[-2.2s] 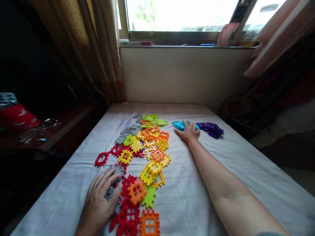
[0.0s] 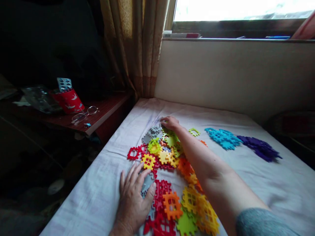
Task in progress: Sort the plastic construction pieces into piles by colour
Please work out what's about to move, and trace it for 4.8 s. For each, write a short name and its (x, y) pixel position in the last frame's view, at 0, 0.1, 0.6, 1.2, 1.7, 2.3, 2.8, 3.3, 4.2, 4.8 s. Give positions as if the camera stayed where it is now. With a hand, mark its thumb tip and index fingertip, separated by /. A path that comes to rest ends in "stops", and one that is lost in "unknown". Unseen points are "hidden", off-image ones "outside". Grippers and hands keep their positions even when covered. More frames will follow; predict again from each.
heap of mixed-colour construction pieces: (170, 174) (169, 177) (170, 179) (181, 190) (179, 178) (176, 183) stops
orange window tile: outside outside outside outside (187, 199) (241, 188) (251, 200) (230, 186) (274, 208) (274, 208)
orange four-pane tile: (172, 205) (172, 205) (172, 205) (171, 200) (163, 171) (161, 166) stops
orange lattice tile: (192, 163) (192, 163) (192, 163) (192, 163) (186, 172) (193, 181) (193, 181) (193, 181) (193, 181) (220, 179)
left hand: (149, 184)/(149, 172) (149, 184)/(150, 172) (150, 181)/(149, 170) outside/(161, 195) (160, 200)/(160, 187) (186, 227)/(191, 209) (186, 228)/(188, 212) (179, 222)/(183, 207) (173, 210)/(174, 198) (157, 190)/(158, 182)
right hand: (161, 123)/(161, 121) (164, 127)/(161, 126) (185, 133)/(186, 130) outside/(183, 215) (194, 211)/(191, 202) (259, 200)/(253, 189) (243, 200)/(238, 188) (226, 186)/(221, 184) (225, 187)/(225, 174) (213, 180)/(215, 171)

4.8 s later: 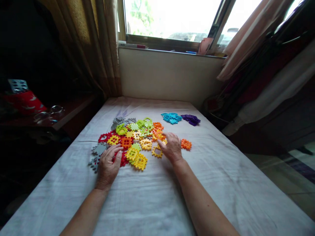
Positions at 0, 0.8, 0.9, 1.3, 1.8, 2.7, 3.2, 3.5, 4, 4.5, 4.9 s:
orange lattice tile: (160, 138) (185, 143) (185, 143) (185, 143) (185, 143) hidden hidden hidden hidden hidden hidden
small orange piece: hidden hidden hidden hidden (156, 137) (177, 138) (179, 137) (179, 137) (179, 137) hidden hidden
orange toothed tile: hidden hidden hidden hidden hidden (157, 134) (156, 133) (157, 132) (157, 133) (171, 134) (183, 138)
yellow open frame tile: (157, 151) (156, 154) (153, 158) (146, 171) stops
left hand: (120, 152)/(123, 149) (113, 150)/(115, 145) (115, 150)/(115, 144) (116, 150)/(116, 145) (117, 150)/(118, 145) (118, 151)/(119, 146) (118, 151)/(119, 146) (121, 153)/(122, 147) (125, 153)/(125, 145) (126, 153)/(126, 147) (126, 154)/(128, 148)
right hand: (159, 141)/(161, 136) (154, 143)/(157, 136) (152, 148)/(155, 140) (150, 146)/(147, 144) (156, 140)/(155, 139) (177, 135)/(177, 135) (157, 140)/(158, 141) (157, 140)/(156, 135) (155, 139)/(157, 137) (174, 139)/(173, 137) (157, 138)/(155, 137)

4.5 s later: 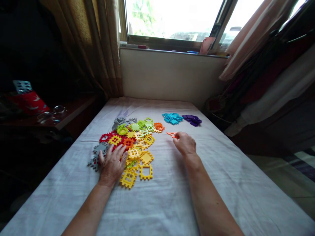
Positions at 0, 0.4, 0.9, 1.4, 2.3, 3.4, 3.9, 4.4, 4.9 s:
orange four-pane tile: (129, 142) (131, 142) (132, 139) (181, 137) hidden hidden hidden hidden hidden
orange toothed tile: (172, 134) (183, 139) hidden hidden hidden hidden hidden hidden hidden
orange frame tile: (158, 127) (158, 127) (158, 127) (158, 127) (158, 127) (158, 127) (159, 126) (192, 133) (191, 138)
left hand: (126, 153)/(127, 147) (126, 154)/(129, 148) (132, 159)/(134, 154) (131, 159)/(132, 157) (127, 154)/(129, 151) stops
right hand: (175, 139)/(174, 137) (157, 139)/(155, 137) (133, 141)/(130, 138) (185, 137)/(181, 137) (142, 140)/(141, 140) (176, 131)/(180, 127) (159, 129)/(159, 128) (191, 136)/(192, 135) (162, 130)/(161, 127)

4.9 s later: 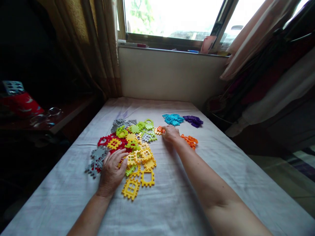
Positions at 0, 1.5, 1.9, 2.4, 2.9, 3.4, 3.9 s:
orange square tile: (161, 130) (186, 143) hidden hidden hidden hidden hidden
orange arch frame tile: hidden hidden (131, 129) (130, 130) (164, 135) (183, 135) hidden
pile of orange pieces: (189, 142) (189, 142) (189, 142) (189, 142) (189, 142) (189, 139) (202, 134)
left hand: (125, 159)/(128, 155) (94, 153)/(98, 148) (97, 153)/(100, 148) (97, 153)/(100, 148) (98, 152)/(101, 148) stops
right hand: (163, 132)/(162, 129) (132, 133)/(131, 127) (135, 135)/(136, 135) (131, 131)/(133, 130) (162, 138)/(162, 132) (177, 142)/(176, 139) (192, 133)/(193, 133)

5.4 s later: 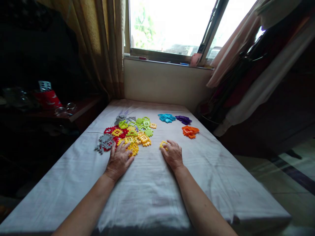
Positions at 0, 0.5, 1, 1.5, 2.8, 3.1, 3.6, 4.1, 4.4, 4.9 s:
yellow lattice tile: hidden hidden hidden hidden hidden hidden (138, 147) (152, 150) (169, 140) (166, 146)
left hand: (132, 157)/(132, 155) (136, 155)/(138, 153) (140, 149)/(140, 144) (128, 145)/(128, 141) (131, 147)/(130, 142) (125, 148)/(121, 141) (138, 153)/(135, 140) (147, 158)/(147, 143) (132, 150)/(132, 147) (136, 153)/(137, 152)
right hand: (162, 148)/(162, 148) (163, 151)/(160, 147) (163, 149)/(162, 151) (172, 146)/(170, 149) (172, 145)/(171, 146) (176, 146)/(176, 145) (174, 146)/(172, 145) (158, 149)/(157, 147) (173, 140)/(171, 140) (170, 146)/(167, 145)

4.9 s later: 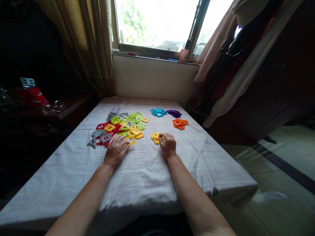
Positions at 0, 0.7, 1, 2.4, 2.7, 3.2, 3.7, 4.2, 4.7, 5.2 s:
yellow frame tile: (130, 140) (156, 135) (167, 138) hidden hidden hidden hidden hidden hidden hidden
pile of yellow pieces: (156, 138) (156, 138) (156, 138) (162, 129) stops
yellow frame tile: hidden hidden hidden (136, 132) (135, 131) (136, 130) (151, 126) (160, 128) hidden hidden
left hand: (128, 145)/(129, 144) (135, 147)/(136, 140) (133, 147)/(136, 140) (120, 137)/(123, 133) (101, 130)/(102, 127) (90, 130)/(87, 127) (93, 132)/(91, 129) (96, 133)/(95, 131) stops
right hand: (160, 137)/(157, 137) (157, 136)/(156, 138) (169, 134)/(167, 141) (154, 130)/(155, 126) (139, 136)/(137, 130) (138, 135)/(137, 134) (154, 126)/(152, 126) (164, 126)/(163, 126) (135, 140)/(137, 135) (139, 134)/(139, 137)

